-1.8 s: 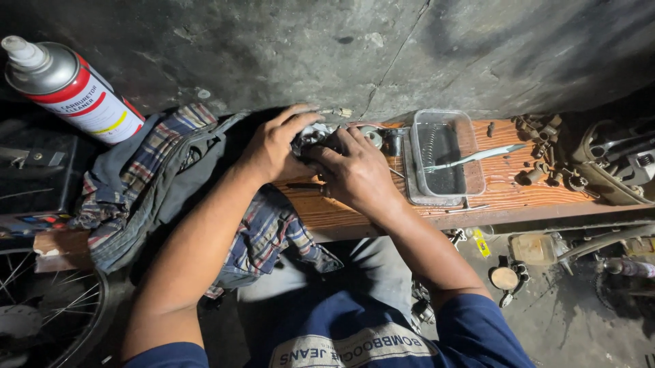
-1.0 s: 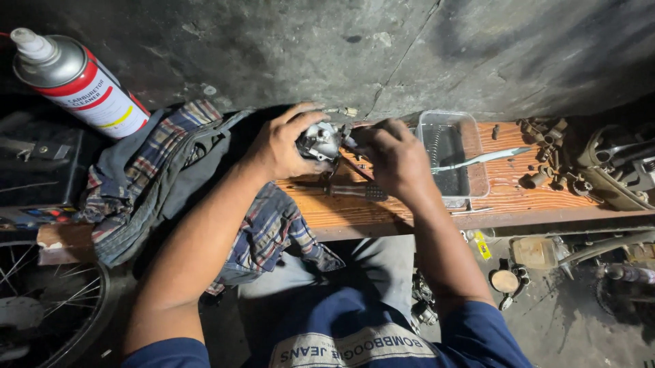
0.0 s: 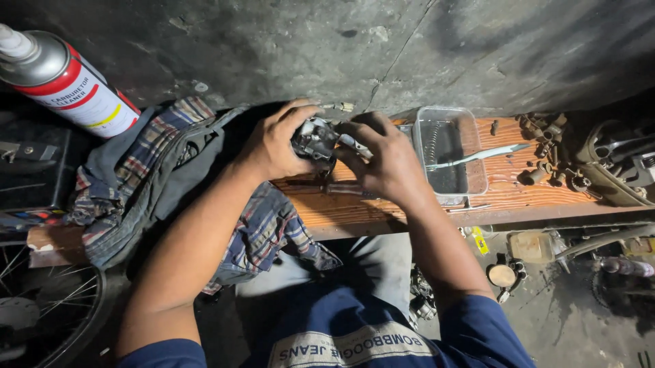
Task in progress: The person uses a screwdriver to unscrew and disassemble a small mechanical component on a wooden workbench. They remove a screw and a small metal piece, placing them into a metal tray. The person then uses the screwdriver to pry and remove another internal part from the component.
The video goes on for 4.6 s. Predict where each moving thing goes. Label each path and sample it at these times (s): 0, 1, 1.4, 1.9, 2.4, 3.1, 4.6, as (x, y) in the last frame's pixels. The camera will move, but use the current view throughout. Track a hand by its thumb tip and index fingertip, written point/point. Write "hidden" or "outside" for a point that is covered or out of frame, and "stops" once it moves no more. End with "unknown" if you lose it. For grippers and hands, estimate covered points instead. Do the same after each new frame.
silver carburetor float bowl cover: (318, 136) (349, 128) (369, 138) (367, 141) (368, 141) (452, 138) (428, 126)
right hand: (334, 153)/(336, 130) (369, 122)/(365, 115) (383, 138)/(370, 123) (385, 140)/(371, 126) (388, 137)/(380, 130) (436, 127)/(441, 125) (404, 123)/(411, 109)

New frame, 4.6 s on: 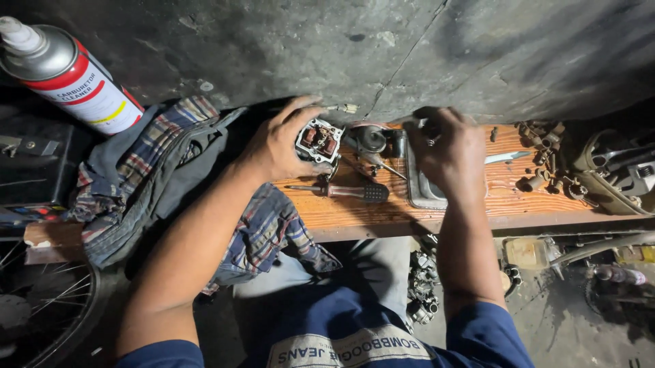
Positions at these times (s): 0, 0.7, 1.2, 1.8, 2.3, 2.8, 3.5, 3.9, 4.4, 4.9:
silver carburetor float bowl cover: (430, 131) (450, 134) stops
screwdriver with black and clear red handle: (343, 191) (343, 191) (343, 191) (343, 191) (344, 191) (353, 188) (391, 106) (368, 105) (361, 106) (362, 104)
left hand: (332, 171)/(325, 112) (325, 170)/(321, 119) (327, 169)/(312, 127) (313, 171)/(315, 126) (307, 173)/(315, 127) (329, 188)/(325, 125) (326, 185)/(325, 124) stops
right hand: (406, 128)/(413, 114) (343, 150)/(348, 134) (345, 141)/(347, 129) (356, 169)/(360, 158) (367, 222)/(370, 184) (377, 207)/(386, 183) (433, 86)/(451, 34) (423, 76)/(404, 54) (413, 76)/(397, 55) (417, 74)/(399, 55)

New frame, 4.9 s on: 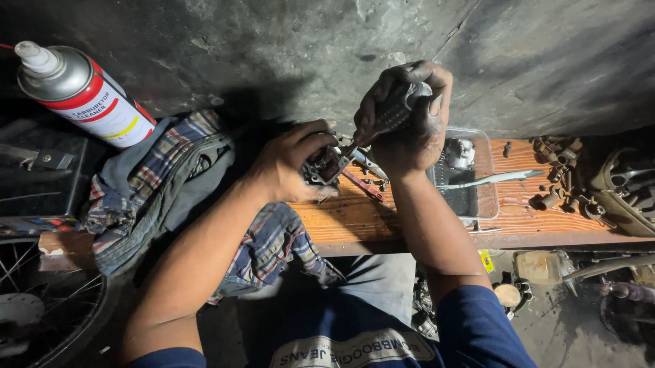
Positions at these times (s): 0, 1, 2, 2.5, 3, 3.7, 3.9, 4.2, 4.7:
screwdriver with black and clear red handle: (372, 129) (373, 133) (375, 133) (375, 132) (374, 134) (362, 142) stops
right hand: (430, 101)/(411, 79) (433, 115)/(410, 91) (445, 110)/(409, 96) (447, 109)/(413, 95) (446, 114)/(409, 102) (411, 122)/(375, 118) (422, 113)/(381, 110) (428, 104)/(391, 99) (435, 114)/(394, 107)

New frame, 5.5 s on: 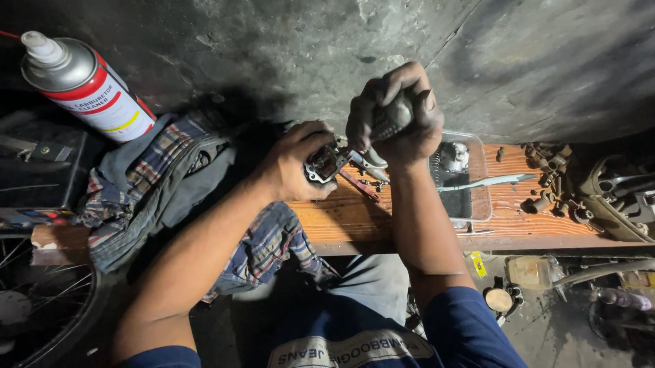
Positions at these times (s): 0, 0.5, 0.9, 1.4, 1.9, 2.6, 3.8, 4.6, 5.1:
right hand: (425, 97)/(388, 99) (430, 109)/(410, 99) (394, 123)/(406, 93) (419, 138)/(404, 91) (393, 131)/(408, 79) (396, 128)/(422, 77) (388, 143)/(414, 92) (390, 132)/(418, 85) (385, 136)/(417, 89)

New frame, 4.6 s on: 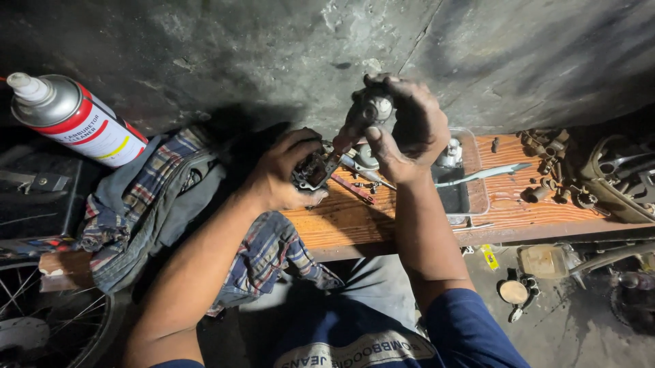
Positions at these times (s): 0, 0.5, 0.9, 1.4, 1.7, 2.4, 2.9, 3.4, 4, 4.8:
screwdriver with black and clear red handle: (349, 134) (350, 138) (352, 134) (354, 136) (355, 138) (357, 140) stops
right hand: (365, 133)/(389, 84) (361, 138)/(388, 88) (371, 129)/(386, 82) (363, 136)/(379, 92) (362, 153)/(374, 98) (353, 155)/(372, 108) (364, 152)/(370, 103) (366, 145)/(382, 101) (370, 148)/(373, 103) (375, 152)/(367, 108)

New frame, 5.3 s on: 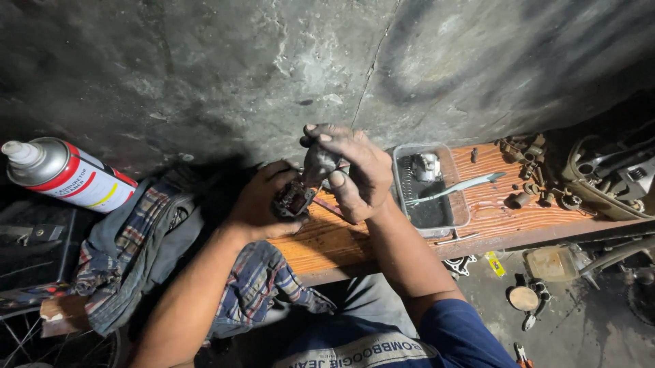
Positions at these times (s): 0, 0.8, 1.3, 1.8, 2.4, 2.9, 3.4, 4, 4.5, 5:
right hand: (335, 178)/(323, 140) (315, 186)/(326, 145) (312, 183)/(324, 143) (331, 189)/(323, 144) (329, 192)/(320, 138) (340, 175)/(327, 123) (335, 174)/(328, 123) (337, 172)/(323, 126) (335, 178)/(325, 136) (332, 173)/(337, 124)

